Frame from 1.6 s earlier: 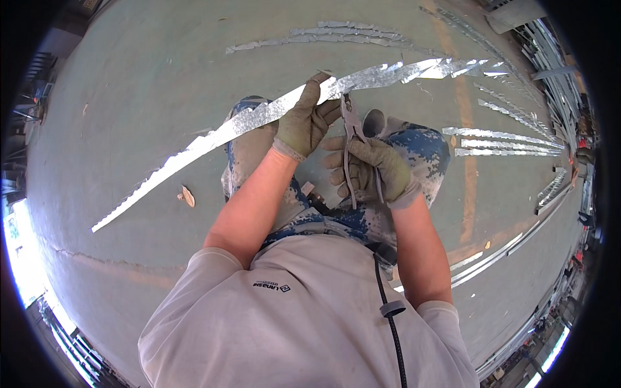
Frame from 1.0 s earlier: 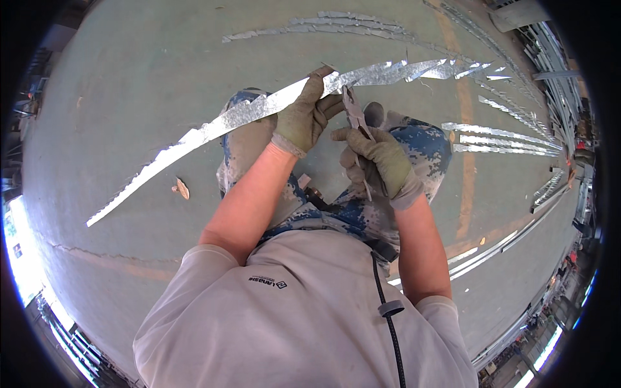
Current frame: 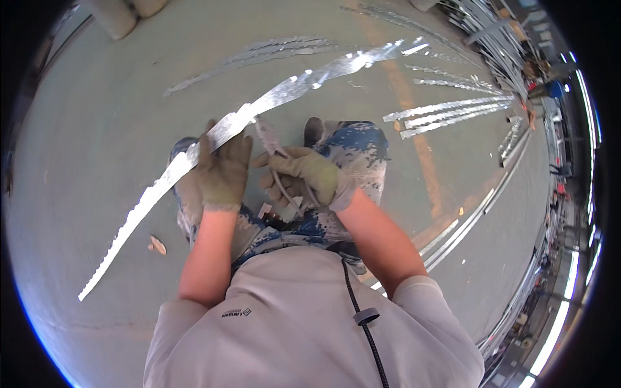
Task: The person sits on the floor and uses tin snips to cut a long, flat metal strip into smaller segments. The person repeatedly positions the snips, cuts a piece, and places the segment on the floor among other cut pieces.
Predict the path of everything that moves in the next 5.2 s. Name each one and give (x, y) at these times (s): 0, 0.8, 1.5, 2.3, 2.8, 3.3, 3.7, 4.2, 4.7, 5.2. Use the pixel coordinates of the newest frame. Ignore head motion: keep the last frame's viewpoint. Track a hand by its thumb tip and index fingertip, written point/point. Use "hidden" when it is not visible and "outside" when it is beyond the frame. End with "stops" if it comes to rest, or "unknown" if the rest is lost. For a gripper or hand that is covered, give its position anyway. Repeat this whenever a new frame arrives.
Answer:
long jagged silver metal strip: (243, 116) (233, 110) (216, 137) (219, 136) (220, 136) (219, 136) (218, 135) (222, 135) (226, 131) (224, 128)
metal snips (pliers): (276, 152) (337, 105) (322, 148) (287, 151) (285, 147) (284, 146) (283, 145) (281, 151) stops
left hand: (202, 137)/(216, 121) (263, 84)/(268, 75) (224, 114)/(247, 107) (229, 110)/(257, 101) (230, 111)/(256, 103) (229, 112)/(254, 103) (229, 113)/(252, 103) (229, 117)/(252, 107) (230, 115)/(251, 106) (231, 113)/(252, 101)
right hand: (274, 156)/(262, 163) (340, 108)/(315, 110) (320, 154)/(305, 146) (282, 165)/(282, 162) (282, 160)/(282, 155) (283, 158)/(286, 156) (279, 156)/(287, 164) (276, 163)/(279, 178) (277, 163)/(274, 182) (280, 161)/(271, 168)

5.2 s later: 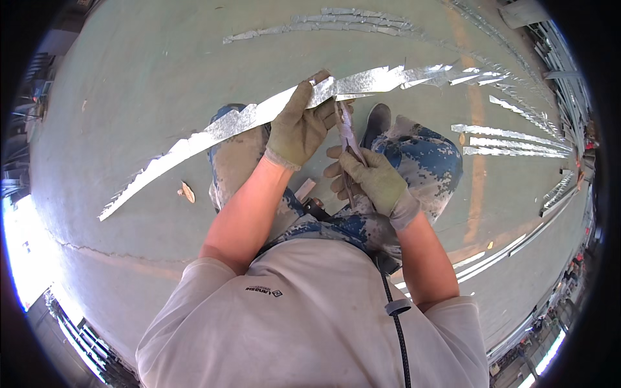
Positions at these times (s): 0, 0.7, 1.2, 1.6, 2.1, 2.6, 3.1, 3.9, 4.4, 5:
long jagged silver metal strip: (289, 100) (288, 101) (286, 101) (284, 103) (296, 94) (301, 89) (294, 92) (307, 83) (275, 103) (270, 105)
metal snips (pliers): (349, 144) (354, 138) (355, 133) (354, 129) (368, 117) (373, 113) (360, 114) (412, 103) (381, 120) (335, 142)
left hand: (301, 85)/(328, 76) (302, 85)/(328, 76) (304, 85)/(328, 76) (307, 85)/(329, 76) (324, 78)/(340, 71) (329, 73)/(343, 69) (276, 85)/(292, 75) (328, 68)/(344, 60) (290, 83)/(311, 82) (290, 81)/(316, 79)
right hand: (345, 155)/(331, 156) (346, 148)/(342, 153) (342, 146)/(340, 152) (343, 153)/(341, 156) (369, 142)/(378, 133) (376, 139)/(386, 131) (364, 138)/(376, 128) (408, 126)/(421, 109) (383, 138)/(386, 131) (330, 154)/(327, 147)

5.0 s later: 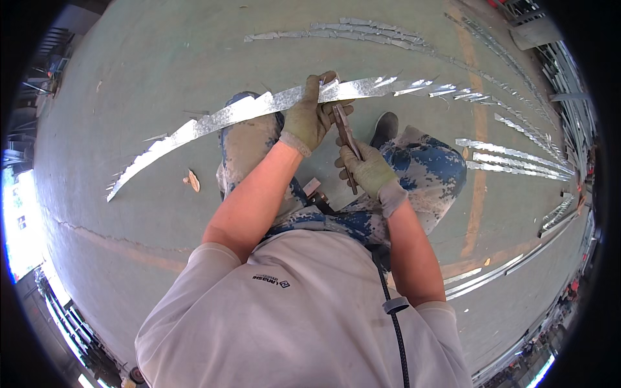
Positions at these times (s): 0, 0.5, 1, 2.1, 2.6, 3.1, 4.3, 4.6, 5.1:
metal snips (pliers): (346, 139) (343, 134) (343, 133) (345, 137) (349, 135) (348, 132) (361, 115) (366, 114) (362, 116)
left hand: (311, 77)/(333, 78) (310, 79)/(330, 83) (310, 79)/(331, 81) (307, 84)/(325, 86) (315, 77)/(331, 79) (316, 78)/(331, 78) (329, 74)/(342, 75) (337, 74)/(348, 73) (308, 79)/(314, 75)
right hand: (341, 148)/(338, 144) (337, 143)/(334, 138) (336, 142)/(336, 149) (346, 139)/(334, 160) (343, 141)/(332, 147) (341, 136)/(335, 143) (360, 136)/(367, 132) (368, 137)/(378, 129) (359, 136)/(369, 134)

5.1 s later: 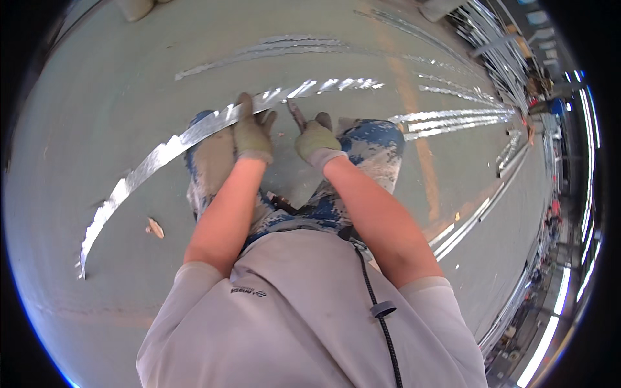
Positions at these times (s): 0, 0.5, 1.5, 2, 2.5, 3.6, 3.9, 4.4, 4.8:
long jagged silver metal strip: (225, 116) (242, 103) (224, 124) (224, 124) (224, 124) (229, 122) stops
metal snips (pliers): (298, 118) (324, 101) (309, 135) (282, 141) (280, 138) (283, 139) stops
left hand: (246, 96)/(249, 93) (263, 83)/(267, 77) (239, 98)/(254, 97) (241, 100)/(259, 99) (240, 100)/(257, 99) (238, 104)/(253, 102) (242, 97)/(257, 94) stops
right hand: (300, 135)/(308, 132) (330, 121)/(334, 115) (304, 145)/(303, 146) (280, 151)/(277, 155) (277, 146)/(278, 156) (285, 142)/(278, 161) (282, 144)/(272, 156) (281, 144)/(278, 152) (278, 142)/(278, 149)

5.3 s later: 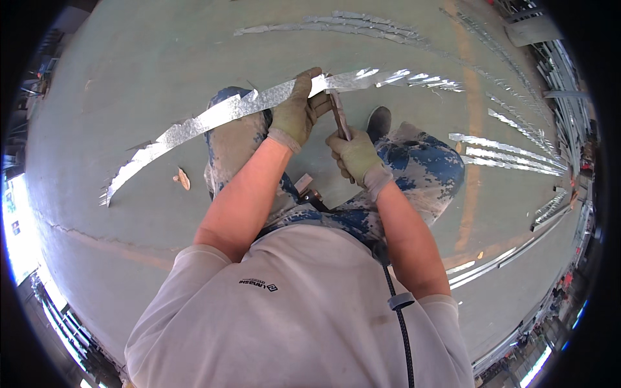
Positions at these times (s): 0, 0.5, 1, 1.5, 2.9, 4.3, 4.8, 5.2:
long jagged silver metal strip: (275, 95) (276, 87) (274, 88) (295, 74) (273, 98) (269, 105) (275, 103) (273, 98)
metal snips (pliers): (342, 121) (354, 105) (352, 106) (358, 98) (350, 137) (339, 133) stops
left hand: (303, 76)/(319, 72) (321, 67)/(332, 66) (313, 75)/(322, 69) (290, 66)/(299, 57) (294, 77)/(315, 75) (293, 83)/(318, 81) (294, 84)/(315, 82) (297, 78)/(320, 75)
right hand: (327, 141)/(331, 143) (347, 126)/(365, 122) (346, 131)/(356, 120) (359, 126)/(365, 119) (344, 143)/(340, 138) (332, 139)/(330, 154) (342, 134)/(332, 154) (337, 139)/(322, 143)

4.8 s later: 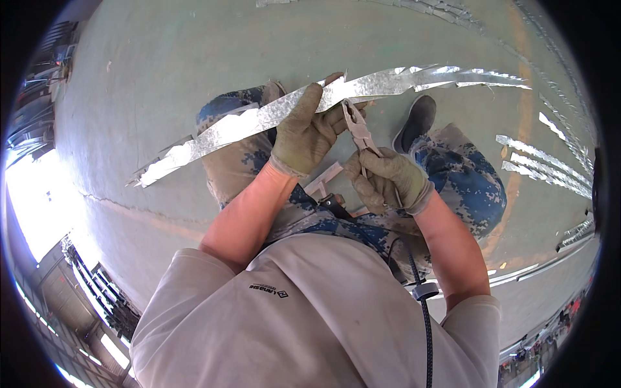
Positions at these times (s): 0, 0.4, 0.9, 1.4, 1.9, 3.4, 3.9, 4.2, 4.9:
long jagged silver metal strip: (286, 107) (285, 100) (284, 99) (284, 99) (291, 91) (288, 80) (310, 82) (283, 97) (282, 100)
metal snips (pliers): (366, 145) (364, 144) (369, 137) (370, 139) (384, 110) (420, 97) (430, 100) (430, 115) (369, 135)
left hand: (309, 84)/(339, 77) (313, 76)/(345, 69) (314, 78)/(346, 68) (316, 77)/(346, 68) (337, 70)/(356, 61) (318, 63)/(323, 43) (346, 74)/(348, 57) (300, 78)/(317, 63) (311, 74)/(343, 72)
right hand: (367, 151)/(352, 174) (361, 154)/(346, 151) (361, 144)/(354, 139) (356, 151)/(361, 155) (379, 133)/(386, 126) (417, 128)/(425, 119) (428, 126)/(433, 117) (424, 138)/(432, 124) (359, 148)/(360, 136)

